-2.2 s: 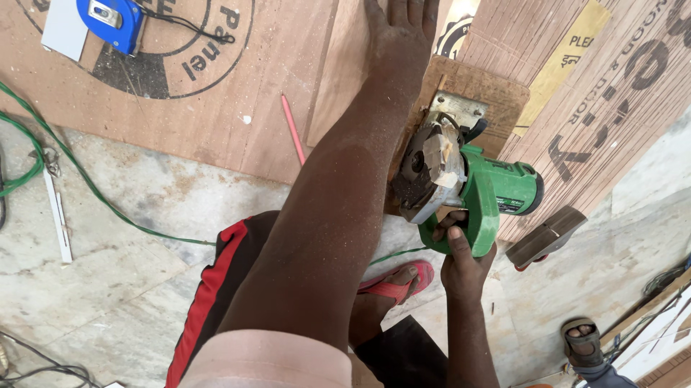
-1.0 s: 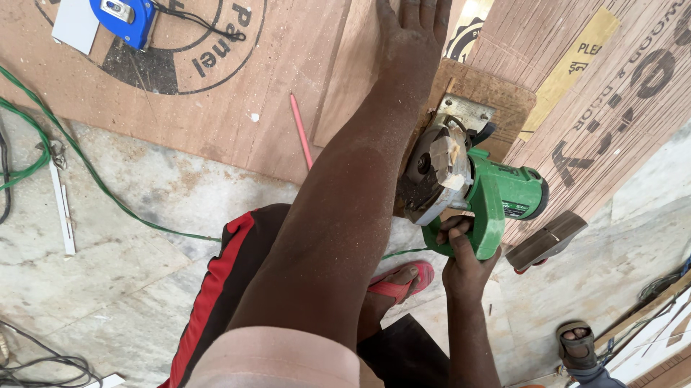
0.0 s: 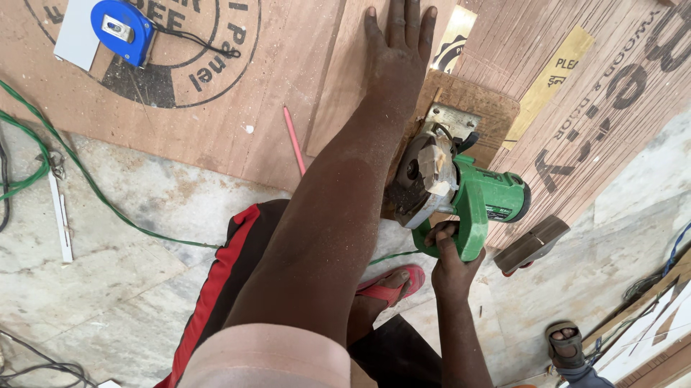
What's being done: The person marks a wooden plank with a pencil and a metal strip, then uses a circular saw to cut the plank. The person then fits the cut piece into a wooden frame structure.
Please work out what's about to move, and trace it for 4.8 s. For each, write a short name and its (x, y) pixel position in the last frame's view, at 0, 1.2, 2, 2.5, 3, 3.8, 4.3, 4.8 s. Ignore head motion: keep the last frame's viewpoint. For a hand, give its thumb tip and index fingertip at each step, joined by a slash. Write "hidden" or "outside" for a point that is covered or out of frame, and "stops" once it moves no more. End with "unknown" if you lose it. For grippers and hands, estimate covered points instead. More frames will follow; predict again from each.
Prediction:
green circular saw: (455, 181) (461, 170) (465, 163) (468, 158) (471, 148) (478, 136) (484, 127) (487, 121)
left hand: (392, 75)/(430, 5) (390, 70)/(433, 6) (409, 66)/(431, 5) (413, 66)/(433, 5) (408, 72)/(431, 8) (413, 70)/(433, 5) (411, 74)/(432, 8) (408, 75)/(432, 7)
right hand: (443, 237)/(447, 230) (448, 226)/(452, 219) (446, 220)/(449, 217) (452, 215)/(454, 212) (456, 209)/(459, 205) (463, 196)/(465, 192) (467, 191)/(470, 185) (470, 185)/(474, 179)

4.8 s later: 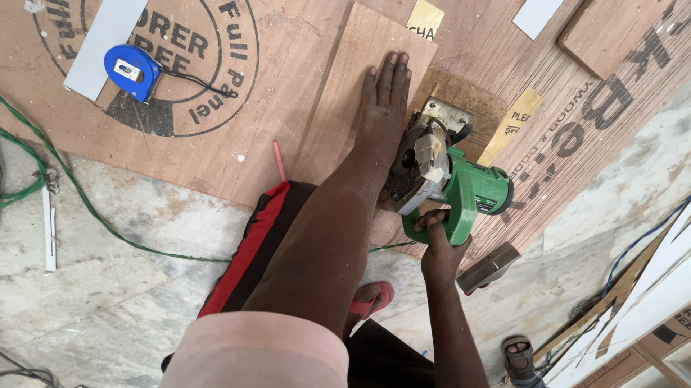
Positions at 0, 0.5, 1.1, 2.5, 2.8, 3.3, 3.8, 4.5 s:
green circular saw: (448, 167) (449, 164) (451, 159) (460, 144) (463, 138) (468, 130) (474, 122) (480, 112)
right hand: (432, 221)/(436, 215) (435, 218)/(438, 213) (438, 214)/(440, 209) (447, 199)/(450, 194) (449, 195)/(452, 190) (454, 186)/(457, 182) (459, 180)/(462, 176) (466, 169)/(469, 164)

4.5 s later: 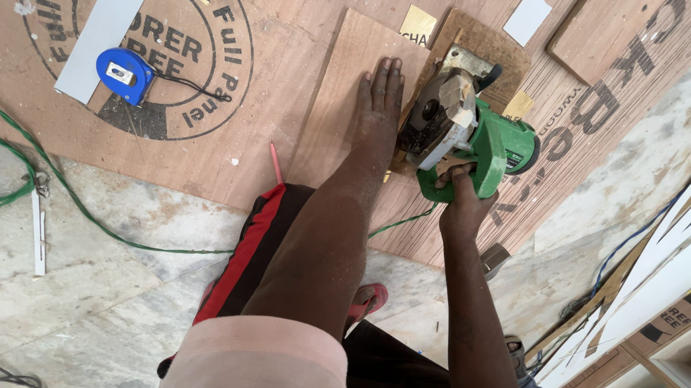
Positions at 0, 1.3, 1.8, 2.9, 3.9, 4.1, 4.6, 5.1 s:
green circular saw: (471, 117) (479, 103) (480, 115) (532, 228) (518, 240) stops
short plywood plank: (353, 101) (353, 101) (353, 101) (356, 142) (326, 167) stops
gold laminate strip with partial gear logo: hidden hidden (398, 169) (398, 169) (411, 164) (403, 176) (504, 341) outside
left hand: (382, 127)/(401, 74) (380, 127)/(402, 75) (386, 119)/(404, 72) (380, 158)/(404, 97) (391, 135)/(420, 73) (403, 113)/(421, 82) (455, 181)/(459, 148) (592, 339)/(615, 300)
right hand: (458, 173)/(461, 168) (471, 155)/(474, 150) (477, 148)/(481, 141) (502, 245)/(495, 241) (351, 260)/(347, 260) (352, 242)/(354, 237) (435, 292)/(443, 270) (524, 361)/(523, 341)

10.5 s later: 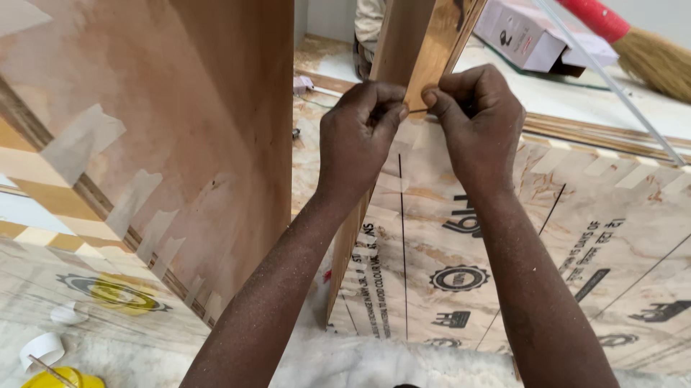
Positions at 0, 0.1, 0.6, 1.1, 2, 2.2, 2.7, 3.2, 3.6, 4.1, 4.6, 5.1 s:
gold laminate strip with partial gear logo: (443, 41) (442, 36) outside outside outside outside outside outside outside (452, 7) outside (454, 11)
left hand: (404, 108)/(398, 96) (405, 107)/(399, 95) (408, 106)/(405, 86) (402, 115)/(407, 85) (453, 46)/outside (451, 45)/outside (451, 51)/outside (452, 46)/outside (455, 44)/outside (451, 56)/outside (431, 111)/(410, 54) (414, 124)/(395, 126)
right hand: (428, 86)/(447, 90) (429, 88)/(446, 90) (429, 95)/(472, 22) (426, 101)/(472, 16) (440, 103)/outside (434, 104)/outside (505, 6)/outside outside outside outside outside outside

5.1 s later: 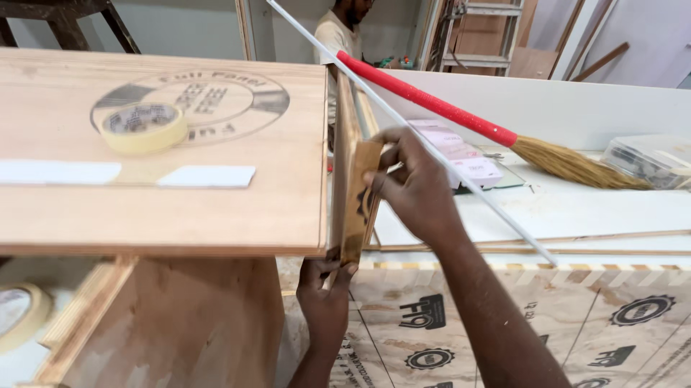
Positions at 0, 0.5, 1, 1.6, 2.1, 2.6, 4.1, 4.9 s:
gold laminate strip with partial gear logo: (361, 203) (496, 272) outside outside outside outside outside outside
left hand: (354, 266)/(340, 268) (463, 329)/(449, 332) outside outside outside outside outside outside
right hand: (366, 176)/(377, 142) (552, 245)/(556, 234) outside outside outside outside outside outside

